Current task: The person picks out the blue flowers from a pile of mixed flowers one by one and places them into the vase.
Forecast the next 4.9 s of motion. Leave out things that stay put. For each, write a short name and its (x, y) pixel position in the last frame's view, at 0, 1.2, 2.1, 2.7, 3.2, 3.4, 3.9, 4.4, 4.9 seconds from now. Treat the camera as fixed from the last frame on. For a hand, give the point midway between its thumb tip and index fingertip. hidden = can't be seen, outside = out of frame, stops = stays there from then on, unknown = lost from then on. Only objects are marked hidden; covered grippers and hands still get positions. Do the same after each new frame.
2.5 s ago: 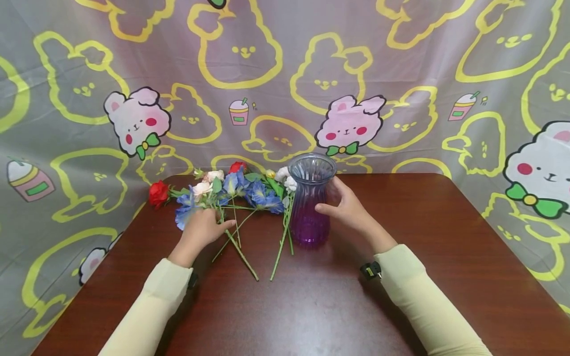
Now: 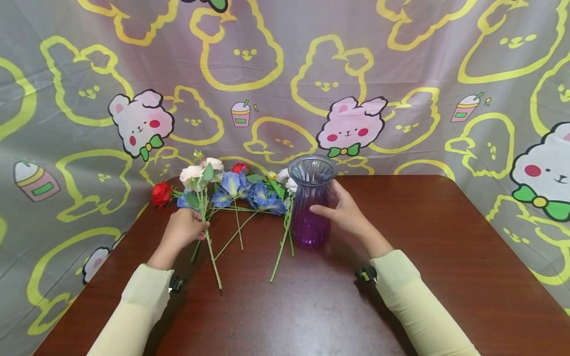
pale pink rose stem: (200, 182) (166, 187) (172, 191) stops
blue iris flower: (186, 202) (186, 202) (186, 202) (186, 202) (186, 202) (186, 202) (186, 202) (186, 202) (201, 198)
left hand: (205, 226) (157, 232) (158, 235) (158, 234) (177, 215) (195, 213) (211, 214) stops

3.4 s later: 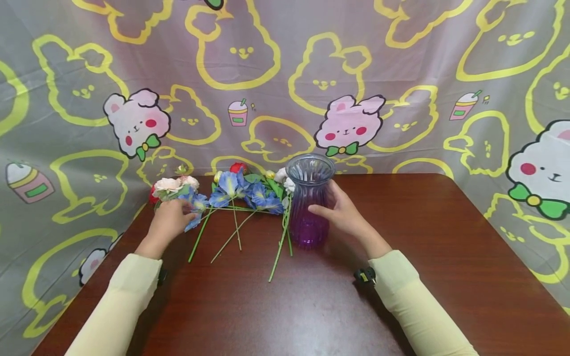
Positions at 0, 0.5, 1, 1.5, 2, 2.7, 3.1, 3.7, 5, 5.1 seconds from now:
blue iris flower: (195, 207) (195, 207) (195, 207) (194, 199) (194, 199) (194, 195) (192, 195) (193, 198) (183, 210) (181, 212)
blue iris flower: (219, 198) (219, 198) (219, 198) (220, 198) (220, 198) (226, 188) (237, 175) (239, 180) (217, 183) (212, 186)
left hand: (193, 214) (209, 214) (208, 217) (205, 215) (205, 216) (213, 217) (211, 216) (215, 222) (210, 231) (209, 233)

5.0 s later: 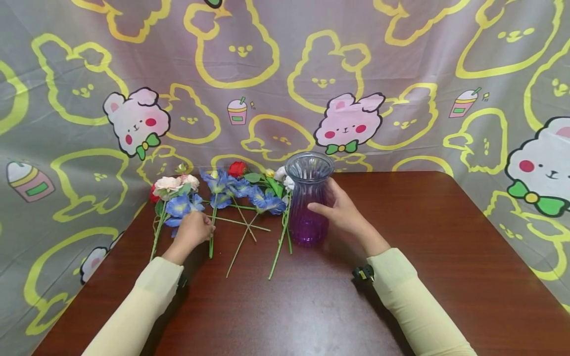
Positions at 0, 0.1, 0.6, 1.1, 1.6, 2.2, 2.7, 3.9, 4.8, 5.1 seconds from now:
blue iris flower: (237, 188) (237, 188) (237, 188) (237, 188) (237, 188) (232, 188) (234, 185) (238, 140) (267, 113) (285, 113)
blue iris flower: (216, 182) (212, 185) (208, 185) stops
left hand: (210, 230) (209, 231) (211, 235) (209, 229) (241, 219) (245, 223) (243, 223) (248, 195) (278, 185) (295, 190)
right hand: (311, 188) (311, 188) (311, 187) (311, 187) (312, 187) (311, 188) (311, 187) (312, 188) (335, 158) (318, 160)

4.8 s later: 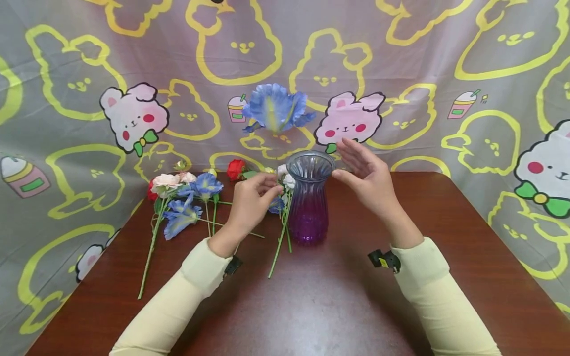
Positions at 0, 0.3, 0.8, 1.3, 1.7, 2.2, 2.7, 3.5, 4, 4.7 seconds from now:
blue iris flower: (276, 109) (295, 109) (321, 118) (326, 120) (330, 118) (350, 103) (365, 75) (352, 29) (316, 70) (288, 120)
left hand: (280, 184) (297, 188) (312, 197) (315, 200) (315, 199) (301, 196) (302, 190) (307, 193) stops
right hand: (338, 156) (322, 159) (312, 163) (314, 166) (316, 162) (337, 150) (349, 127) (334, 89) (309, 119) (294, 154)

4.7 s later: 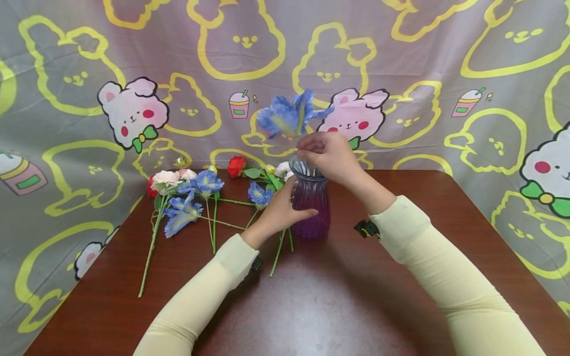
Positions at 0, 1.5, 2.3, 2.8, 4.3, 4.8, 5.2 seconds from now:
blue iris flower: (292, 117) (285, 146) (288, 148) (295, 154) (300, 154) stops
right hand: (298, 151) (300, 171) (302, 164) (311, 164) (338, 156) (321, 176) (316, 178)

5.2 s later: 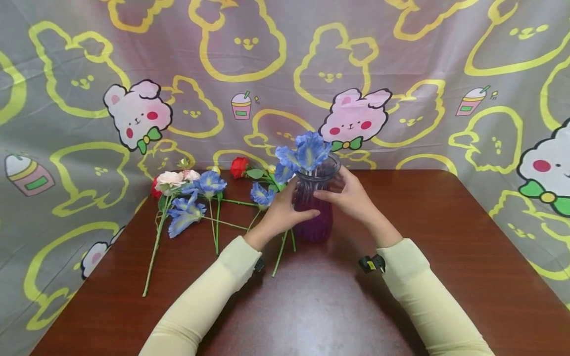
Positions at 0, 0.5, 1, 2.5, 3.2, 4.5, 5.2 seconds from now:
blue iris flower: (263, 195) (263, 195) (263, 195) (263, 195) (270, 198) (250, 154) (254, 109)
left hand: (312, 192) (313, 191) (309, 192) (245, 243) (243, 244) (247, 212) (263, 185)
right hand: (318, 178) (317, 179) (318, 178) (317, 179) (317, 179) (327, 172) (344, 155)

